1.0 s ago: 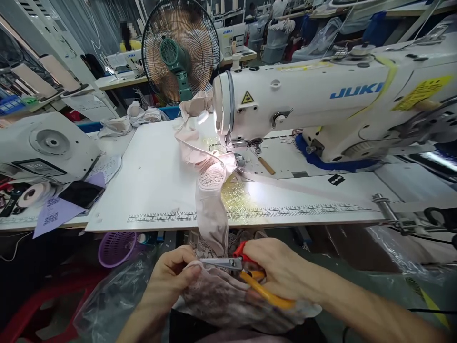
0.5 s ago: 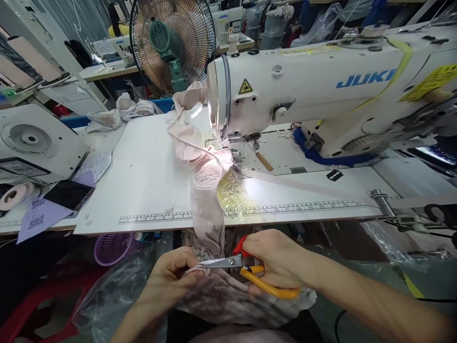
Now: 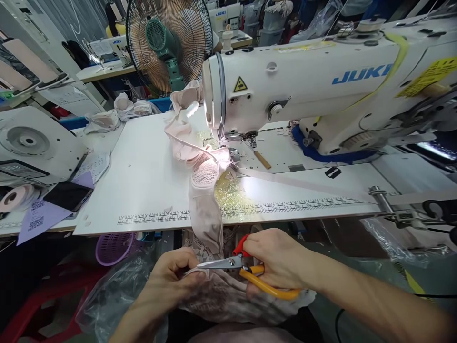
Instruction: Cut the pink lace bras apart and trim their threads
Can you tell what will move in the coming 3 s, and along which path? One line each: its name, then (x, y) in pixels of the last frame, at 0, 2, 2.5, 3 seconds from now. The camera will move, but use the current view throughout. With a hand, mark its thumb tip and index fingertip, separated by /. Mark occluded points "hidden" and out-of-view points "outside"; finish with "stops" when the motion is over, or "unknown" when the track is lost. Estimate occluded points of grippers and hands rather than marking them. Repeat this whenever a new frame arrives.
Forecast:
pink lace bra: (223, 296) (195, 305) (201, 301) (207, 295)
left hand: (207, 271)/(195, 287) (192, 268)/(189, 270) (194, 256)/(199, 257) (214, 253)/(206, 257)

